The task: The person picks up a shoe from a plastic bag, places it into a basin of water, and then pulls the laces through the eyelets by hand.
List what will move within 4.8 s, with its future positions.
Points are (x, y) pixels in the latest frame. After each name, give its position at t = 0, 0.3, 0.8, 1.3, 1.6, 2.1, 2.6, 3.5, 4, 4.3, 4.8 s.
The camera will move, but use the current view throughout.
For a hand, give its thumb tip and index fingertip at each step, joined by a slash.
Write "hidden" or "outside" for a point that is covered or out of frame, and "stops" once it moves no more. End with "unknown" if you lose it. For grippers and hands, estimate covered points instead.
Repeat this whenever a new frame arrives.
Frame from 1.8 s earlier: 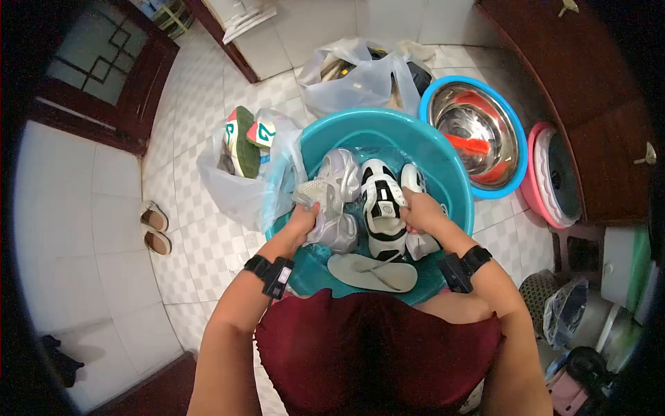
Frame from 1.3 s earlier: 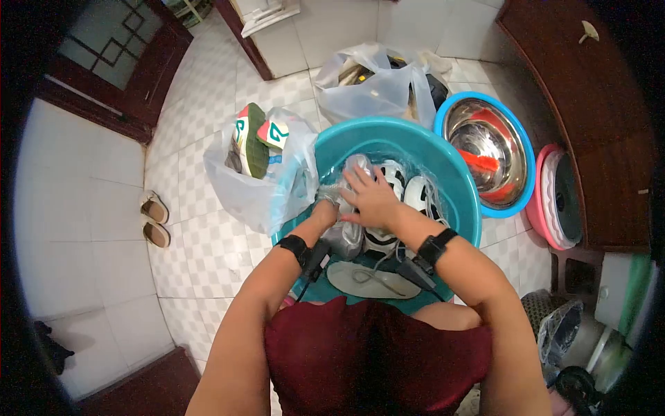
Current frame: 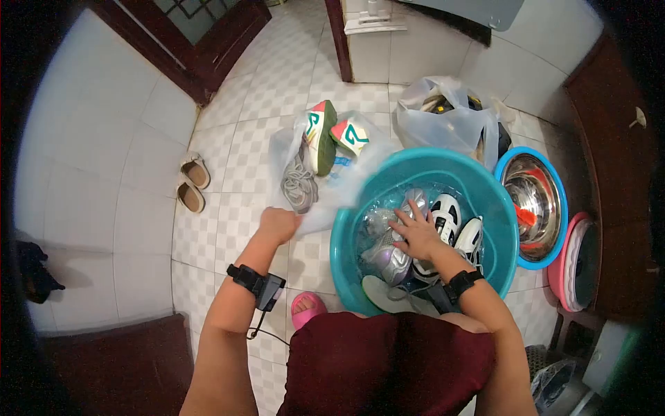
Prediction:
gray and lilac sneaker: (397, 239) (395, 239) (393, 240) (393, 238) (394, 238) (394, 239) (426, 249) stops
gray and lilac sneaker: (299, 182) (299, 182) (299, 182) (295, 171) (296, 164) (285, 161) (328, 94) (604, 376) hidden (588, 390) (597, 383)
left hand: (300, 221)/(291, 218) (289, 197)/(280, 186) (346, 192)/(344, 191) (288, 159)/(274, 144) (298, 163)/(281, 158) (251, 149)/(261, 148) (253, 104)/(278, 96) (558, 205)/(529, 190) (557, 243)/(532, 243) (521, 248)/(509, 240) (557, 221)/(552, 226)
right hand: (396, 246)/(392, 223) (396, 246)/(392, 223) (396, 246)/(391, 223) (395, 246)/(391, 223) (396, 246)/(391, 223) (403, 240)/(398, 222) (447, 206)/(449, 164) (598, 258)/(583, 239) (595, 267)/(576, 255) (585, 265)/(568, 252) (595, 269)/(578, 253)

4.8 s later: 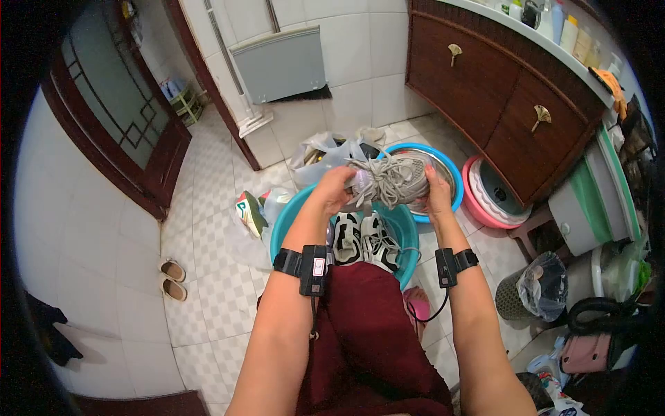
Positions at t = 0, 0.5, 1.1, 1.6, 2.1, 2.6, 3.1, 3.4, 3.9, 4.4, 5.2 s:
gray and lilac sneaker: (387, 182) (381, 178) (377, 186) (376, 187) (374, 193) (381, 194) (375, 199) (393, 187) (381, 196) (400, 193) (376, 197)
left hand: (353, 162)/(359, 167) (352, 161)/(365, 168) (356, 163)/(367, 171) (357, 165)/(367, 172) (361, 168)/(366, 174) (363, 171)/(367, 177) (366, 171)/(368, 181) (368, 164)/(379, 176) (366, 167)/(376, 178) (371, 170)/(380, 181) (370, 172)/(364, 171)
right hand: (428, 166)/(416, 171) (414, 163)/(419, 149) (407, 174)/(400, 171) (384, 189)/(395, 180) (396, 182)/(399, 189) (485, 138)/(475, 141) (384, 182)/(392, 180) (427, 146)/(431, 150) (395, 191)/(392, 176) (422, 165)/(423, 163) (378, 190)/(382, 178)

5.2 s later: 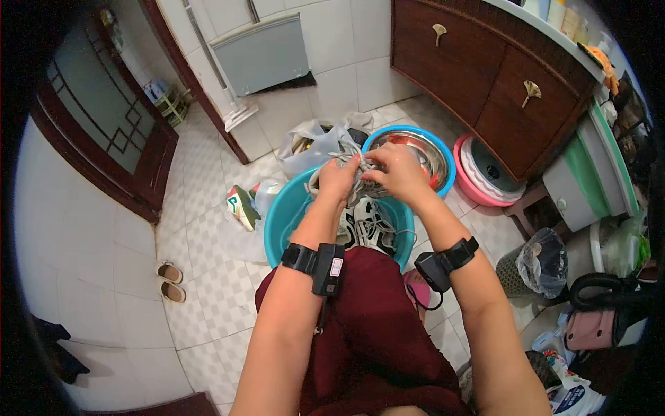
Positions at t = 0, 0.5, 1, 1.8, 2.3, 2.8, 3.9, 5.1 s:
left hand: (358, 154)/(353, 154) (354, 153)/(348, 155) (345, 147)/(350, 159) (348, 149)/(350, 160) (348, 150)/(347, 162) (343, 149)/(347, 160) stops
right hand: (367, 172)/(371, 159) (375, 162)/(378, 159) (374, 174)/(382, 179) (376, 185)/(382, 188) (378, 177)/(381, 182) (376, 175)/(381, 176) (374, 171)/(374, 165) (380, 155)/(376, 144)

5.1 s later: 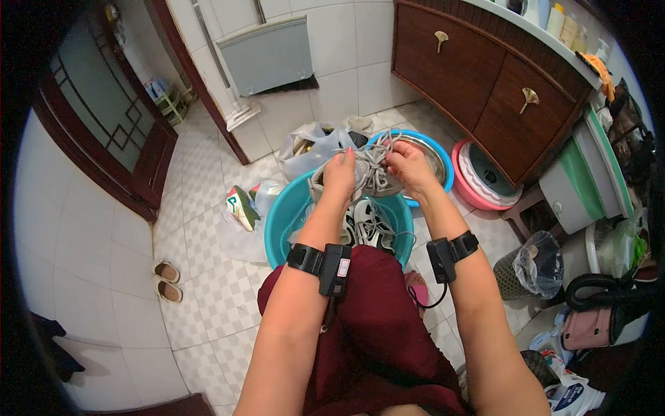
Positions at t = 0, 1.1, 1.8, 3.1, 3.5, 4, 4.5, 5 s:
gray and lilac sneaker: (368, 175) (365, 178) (368, 173) (375, 182) (378, 182) (380, 185) (376, 181) (373, 178)
left hand: (348, 148)/(354, 158) (348, 147)/(353, 159) (361, 162)/(355, 155) (375, 169)/(373, 159) (376, 177)/(375, 159) (384, 180)/(381, 163) (374, 168)/(377, 159) (369, 164)/(371, 157)
right hand: (385, 156)/(380, 146) (372, 169)/(380, 165) (381, 174)/(383, 167) (382, 168)/(379, 160) (391, 168)/(387, 162) (393, 173)/(389, 167) (392, 171)/(394, 162) (387, 174)/(388, 176)

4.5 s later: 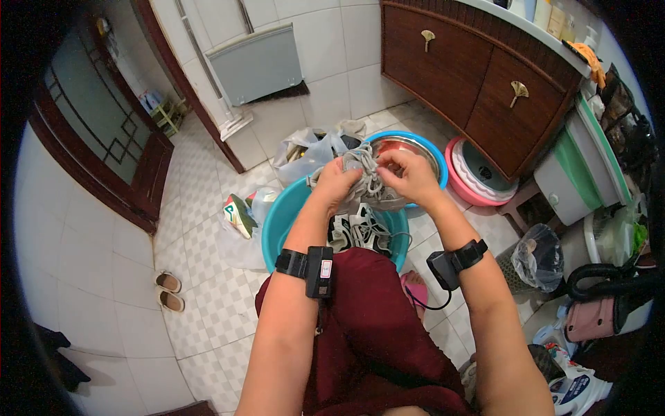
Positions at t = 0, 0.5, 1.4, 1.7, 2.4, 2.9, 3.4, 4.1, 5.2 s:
gray and lilac sneaker: (366, 183) (363, 180) (366, 173) (371, 166) (372, 162) (373, 167) (373, 170) (367, 175) (378, 196)
left hand: (363, 170)/(366, 161) (358, 167)/(360, 160) (358, 164)/(360, 157) (355, 162)/(355, 152) (359, 162)/(363, 150) (358, 161)/(361, 151) (355, 161)/(356, 152) (356, 163)/(358, 157) (375, 178)/(372, 168)
right hand: (380, 173)/(382, 163) (377, 176)/(378, 177) (373, 174)/(382, 172) (372, 186)/(375, 189) (387, 157)/(391, 160) (416, 144)/(417, 136) (396, 165)/(401, 168) (377, 176)/(384, 178) (392, 178)/(390, 176)

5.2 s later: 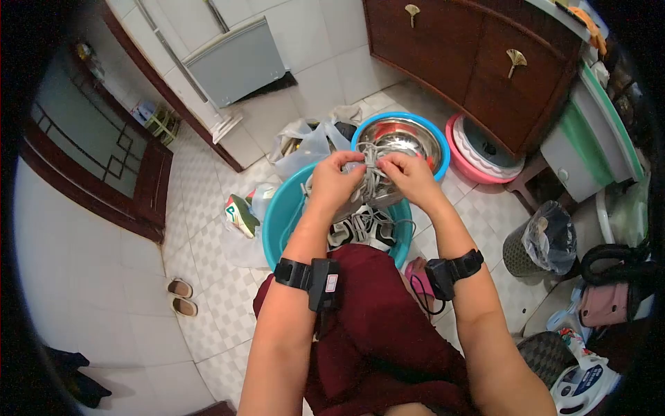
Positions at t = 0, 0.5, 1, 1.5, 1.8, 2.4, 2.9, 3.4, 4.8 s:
gray and lilac sneaker: (369, 187) (377, 196) (390, 197) (396, 196) (399, 197) (399, 198) (400, 198) (401, 196) (404, 192)
left hand: (363, 169)/(361, 158) (371, 181)/(367, 173) (389, 178)/(385, 173) (390, 192)/(388, 186) (397, 189)/(394, 183) stops
right hand: (382, 167)/(381, 164) (386, 179)/(386, 172) (402, 178)/(405, 172) (403, 189)/(405, 185) (407, 188)/(409, 184) (409, 189)/(408, 185) (408, 189)/(409, 185) (409, 189)/(411, 185) (415, 193)/(413, 181)

